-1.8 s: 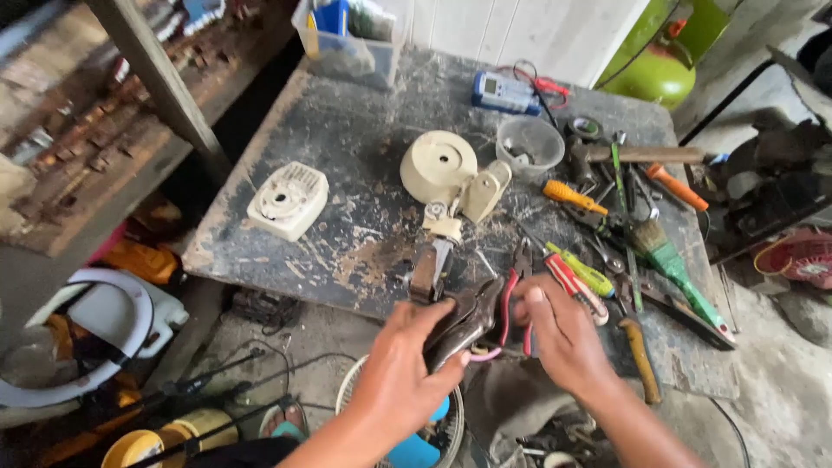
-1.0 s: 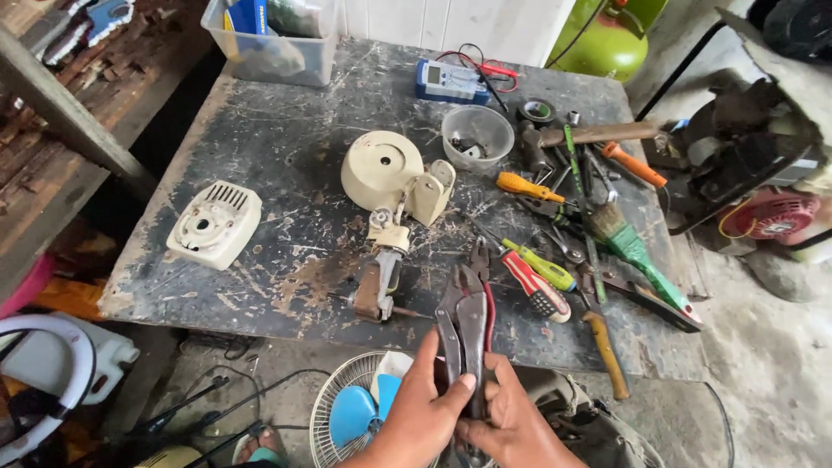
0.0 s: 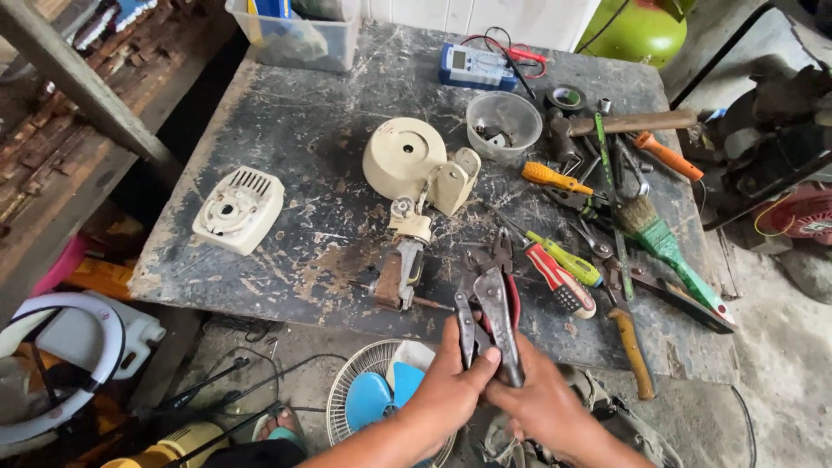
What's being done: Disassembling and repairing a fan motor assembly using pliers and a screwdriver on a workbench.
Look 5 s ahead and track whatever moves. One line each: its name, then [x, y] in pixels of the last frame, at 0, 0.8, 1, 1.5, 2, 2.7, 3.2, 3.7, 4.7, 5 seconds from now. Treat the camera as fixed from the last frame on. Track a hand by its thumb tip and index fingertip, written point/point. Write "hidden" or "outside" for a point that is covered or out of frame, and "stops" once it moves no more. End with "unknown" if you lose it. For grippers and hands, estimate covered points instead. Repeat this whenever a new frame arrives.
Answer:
metal locking pliers: [487, 315] [451, 295] [348, 278] [225, 282] [251, 291] [293, 304] [305, 304] [266, 321] [266, 321] [304, 390]
fan motor assembly with cream mount: [400, 268] [400, 268] [400, 268] [400, 268] [400, 268] [394, 269] [396, 269] [387, 260] [380, 257] [374, 249]
left hand: [494, 348]/[482, 318] [424, 305]/[444, 314] [340, 299]/[358, 306] [247, 304]/[223, 287] [266, 297]/[254, 286] [299, 295]/[290, 276] [305, 292]/[290, 256] [397, 301]/[375, 237] [388, 274]/[375, 259] [384, 283]/[347, 235]
right hand: [486, 385]/[479, 332] [497, 293]/[483, 276] [469, 286]/[464, 270] [537, 103]/[543, 92] [443, 291]/[434, 269] [437, 303]/[435, 299] [428, 290]/[430, 283] [391, 265]/[385, 256] [367, 397]/[371, 385] [309, 402]/[324, 374]

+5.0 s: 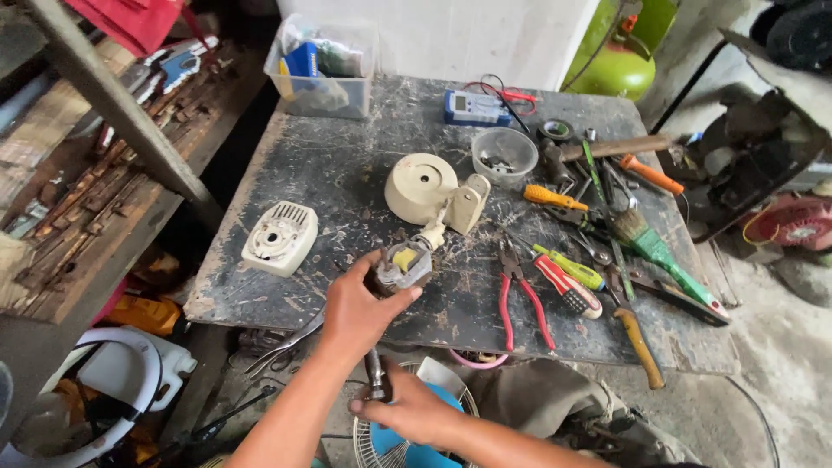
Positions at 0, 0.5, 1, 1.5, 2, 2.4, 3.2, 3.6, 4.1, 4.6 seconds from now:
metal locking pliers: [372, 361] [350, 368] [417, 395] [440, 392] [464, 368] [410, 358] [389, 353] [391, 350] stops
fan motor assembly with cream mount: [403, 264] [390, 261] [395, 267] [384, 272] stops
left hand: [416, 292]/[379, 254] [398, 269]/[364, 243] [392, 278]/[358, 243] [372, 288]/[339, 263] [431, 426]/[439, 380] [432, 376]/[445, 361] [427, 372]/[445, 364] [437, 371]/[448, 373] [436, 361]/[451, 362] [431, 365]/[447, 356]
right hand: [352, 403]/[361, 382] [355, 397]/[349, 387] [434, 453]/[440, 458] outside/[430, 461] [451, 448]/[437, 440] [426, 420]/[439, 439] [433, 408]/[439, 424] [429, 410]/[446, 432] [445, 389]/[451, 410] [446, 389]/[457, 412]

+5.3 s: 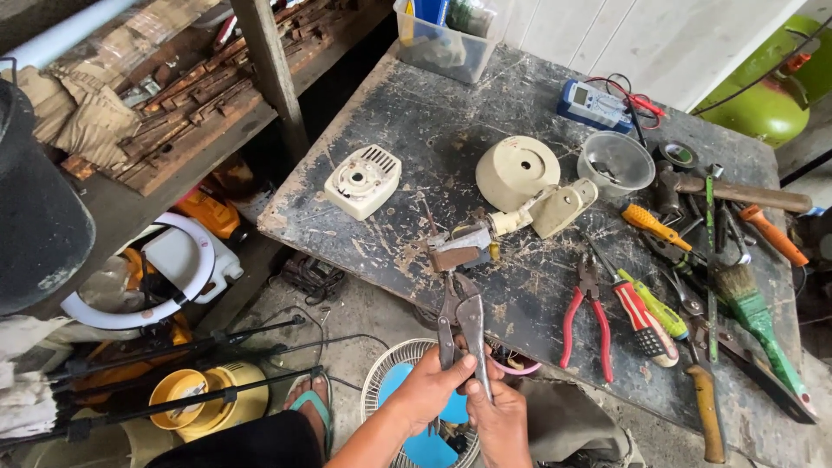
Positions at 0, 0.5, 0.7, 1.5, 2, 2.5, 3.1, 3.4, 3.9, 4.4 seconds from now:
screwdriver with stars-and-stripes handle: [637, 315] [637, 315] [637, 315] [637, 315] [637, 315] [637, 315] [637, 315] [637, 315] [639, 305] [645, 178]
left hand: [477, 353]/[492, 365] [483, 350]/[498, 354] [479, 352]/[497, 346] [475, 355]/[496, 349] [480, 351]/[492, 361] [500, 355]/[497, 370] [496, 352]/[490, 360] [492, 348]/[491, 352] [485, 341]/[485, 346] [491, 345]/[482, 377]
right hand: [471, 381]/[465, 396] [475, 377]/[481, 408] [475, 377]/[477, 403] [476, 379]/[467, 399] [470, 380]/[475, 417] [520, 375]/[500, 395] [512, 395]/[495, 391] [592, 353]/[633, 346] [639, 334]/[666, 326] [725, 118]/[712, 107]

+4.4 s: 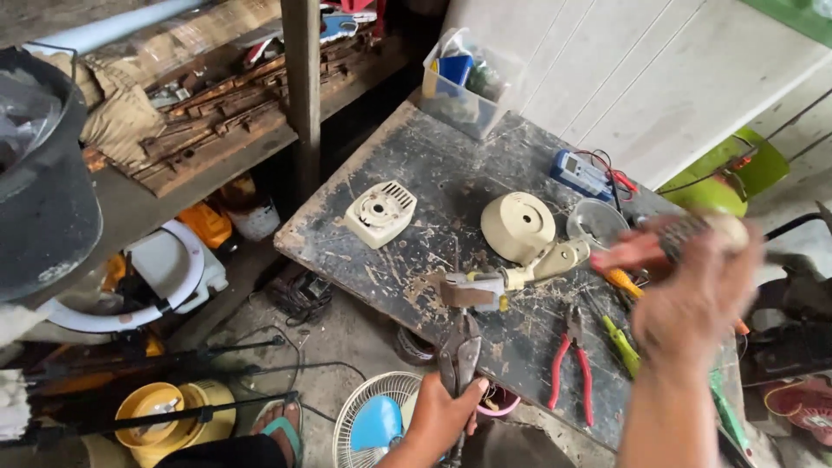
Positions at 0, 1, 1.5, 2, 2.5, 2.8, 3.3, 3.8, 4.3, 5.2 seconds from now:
metal locking pliers: [459, 360] [469, 377] [466, 375] stops
fan motor assembly with cream mount: [473, 290] [473, 304] [472, 301] [473, 301] [471, 303] [470, 303] [471, 304] [471, 304] [469, 305] [461, 305]
screwdriver with stars-and-stripes handle: [643, 248] [462, 202] [462, 204] [463, 202] [463, 203] [461, 203] [464, 203] [464, 205] [464, 195] [449, 197]
left hand: [484, 381]/[474, 412] [489, 390]/[479, 394] [490, 384]/[503, 398] [492, 384]/[495, 410] [492, 386]/[494, 404] [491, 387]/[492, 403] [491, 389]/[492, 401] [490, 388]/[492, 404] [490, 390]/[495, 400] [494, 386]/[495, 390]
right hand: [713, 213]/[701, 202] [449, 147]/[451, 148] [456, 147]/[456, 150] [457, 146]/[458, 147] [459, 147]/[458, 148] [458, 148]/[456, 150] [457, 150]/[456, 152] [460, 153]/[458, 160] [471, 143]/[456, 134] [444, 139]/[431, 145]

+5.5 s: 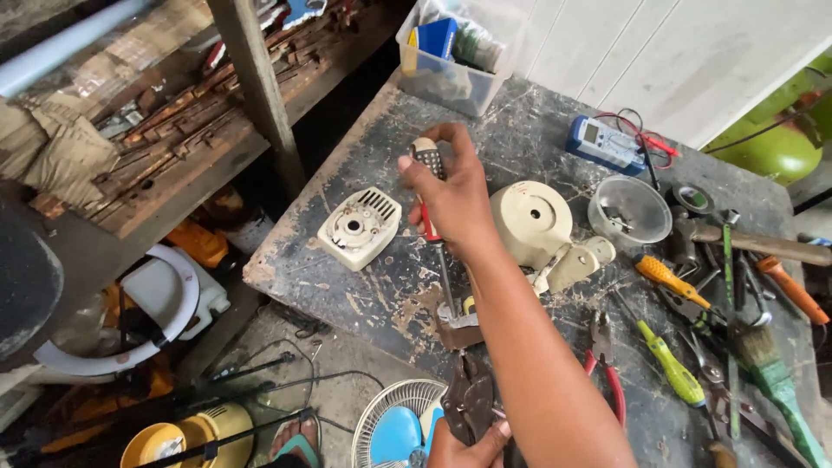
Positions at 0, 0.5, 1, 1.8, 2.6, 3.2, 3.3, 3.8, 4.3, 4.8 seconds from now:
screwdriver with stars-and-stripes handle: [429, 211] [433, 209] [426, 203] [436, 207] [439, 210] [443, 208] [445, 205] [447, 207] [444, 206] [440, 207]
right hand: [402, 159]/[424, 148] [428, 152]/[421, 145] [398, 163]/[413, 141] [436, 162]/[424, 124] [426, 172]/[431, 134] [439, 171]/[438, 144] [416, 189]/[446, 137] [433, 176]/[449, 133] [449, 164]/[447, 137] [450, 175]/[433, 148]

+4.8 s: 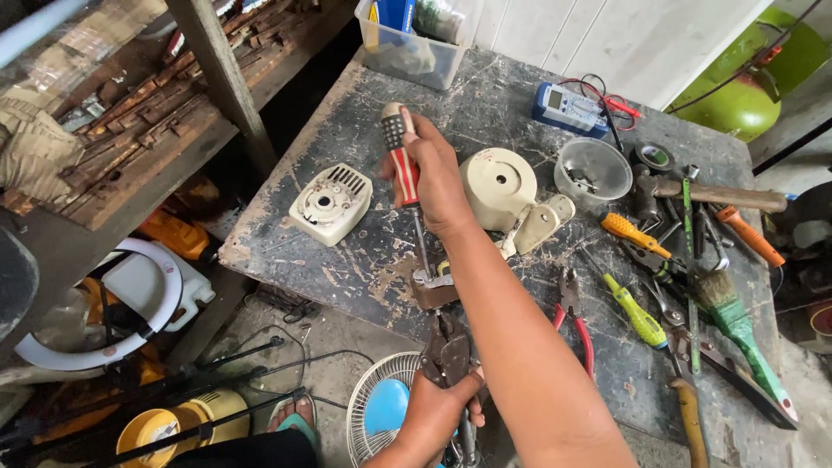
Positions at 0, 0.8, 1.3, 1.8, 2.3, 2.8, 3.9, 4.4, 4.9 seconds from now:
right hand: [411, 141]/[394, 117] [393, 154]/[393, 118] [392, 142]/[398, 118] [388, 142]/[397, 133] [395, 139]/[396, 119] [405, 145]/[393, 119] [387, 143]/[405, 120] [373, 139]/[379, 108] [380, 144]/[395, 108]

